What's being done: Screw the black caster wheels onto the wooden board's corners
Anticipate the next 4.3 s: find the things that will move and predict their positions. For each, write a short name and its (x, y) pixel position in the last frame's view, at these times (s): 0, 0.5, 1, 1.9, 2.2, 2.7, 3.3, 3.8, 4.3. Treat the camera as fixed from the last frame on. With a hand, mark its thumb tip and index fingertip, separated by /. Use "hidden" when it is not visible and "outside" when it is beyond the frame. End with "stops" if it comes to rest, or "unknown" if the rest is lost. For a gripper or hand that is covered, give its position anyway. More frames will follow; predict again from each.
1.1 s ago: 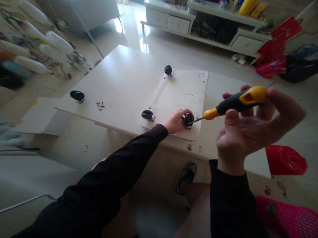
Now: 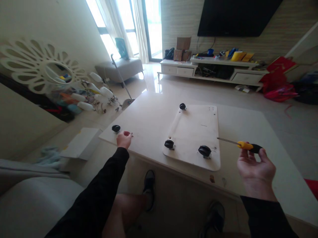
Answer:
yellow and black screwdriver: (243, 145) (243, 145) (247, 147) (245, 149) (239, 144) (237, 145) (238, 148) (234, 146) (235, 146)
left hand: (131, 135)/(131, 134) (130, 140)/(131, 139) (138, 132)/(137, 133) (204, 147)/(200, 147) (203, 147)/(201, 146) (203, 149)/(200, 147) (202, 149)/(200, 148) (201, 148)/(199, 148) (202, 148)/(199, 144)
right hand: (256, 148)/(259, 149) (258, 152)/(262, 149) (264, 152)/(267, 152) (268, 148)/(276, 150) (261, 141)/(270, 142) (259, 142)/(267, 143) (259, 144)/(267, 148) (257, 144)/(263, 147) (259, 142)/(264, 147)

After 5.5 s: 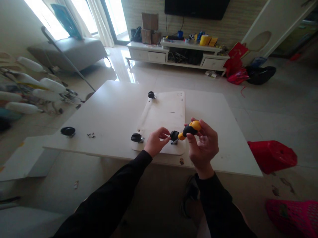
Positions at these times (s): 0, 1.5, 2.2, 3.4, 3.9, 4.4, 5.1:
yellow and black screwdriver: (187, 132) (177, 133) (172, 132) (171, 129) (175, 130) (170, 131) (171, 131)
left hand: (170, 138)/(169, 135) (170, 139)/(172, 135) (168, 139)/(172, 135) (167, 142)/(173, 137) stops
right hand: (186, 135)/(201, 122) (175, 137)/(184, 123) (171, 135)/(176, 120) (171, 134)/(174, 120) (173, 133)/(177, 122) (170, 135)/(171, 123) (172, 135)/(174, 120)

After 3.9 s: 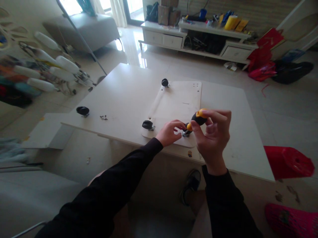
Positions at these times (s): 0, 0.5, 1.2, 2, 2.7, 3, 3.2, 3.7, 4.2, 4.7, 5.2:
yellow and black screwdriver: (196, 120) (191, 121) (192, 121) (191, 119) (190, 120) (189, 120) (188, 120) (187, 120) stops
right hand: (192, 124)/(201, 111) (189, 125)/(195, 112) (192, 125)/(198, 109) (187, 125)/(196, 111) (186, 126)/(195, 113) (188, 125)/(196, 112) (187, 126)/(194, 112) (189, 125)/(193, 111) (186, 126)/(192, 113) (184, 126)/(190, 112) (181, 125)/(189, 111)

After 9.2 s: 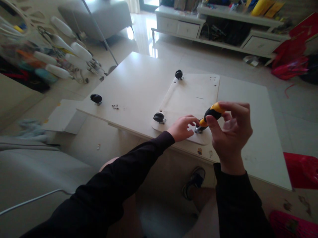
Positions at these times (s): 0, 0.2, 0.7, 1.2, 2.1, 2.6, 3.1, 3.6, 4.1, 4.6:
yellow and black screwdriver: (209, 116) (209, 115) (209, 115) (209, 115) (250, 113) (237, 110) (226, 112) stops
left hand: (190, 131)/(200, 126) (190, 131)/(200, 127) (190, 131)/(200, 127) (190, 131)/(200, 127) (187, 127)/(195, 120) (167, 106)/(168, 103) (118, 108)/(118, 107) (118, 111)/(118, 110) (120, 111)/(121, 111) (122, 110)/(122, 112)
right hand: (208, 119)/(217, 104) (212, 119)/(218, 102) (211, 120)/(221, 102) (206, 121)/(221, 102) (266, 117)/(306, 112) (254, 122)/(255, 120) (239, 123)/(244, 121) stops

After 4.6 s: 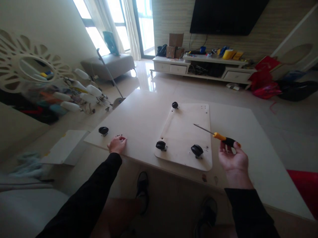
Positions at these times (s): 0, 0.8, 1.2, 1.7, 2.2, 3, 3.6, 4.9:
yellow and black screwdriver: (218, 136) (228, 138) (236, 139) (236, 138) (235, 138) (236, 138) (237, 139) (233, 137)
left hand: (126, 139)/(126, 141) (187, 150)/(182, 151) (194, 153)/(191, 154) (194, 151)/(193, 152) (194, 151)/(193, 152) (195, 151)/(194, 151) (194, 152)/(193, 153) (194, 153)/(192, 153)
right hand: (233, 144)/(236, 144) (247, 148)/(248, 148) (257, 149)/(257, 150) (255, 148)/(256, 149) (255, 148)/(257, 149) (255, 148)/(257, 149) (257, 148)/(258, 150) (252, 147)/(255, 148)

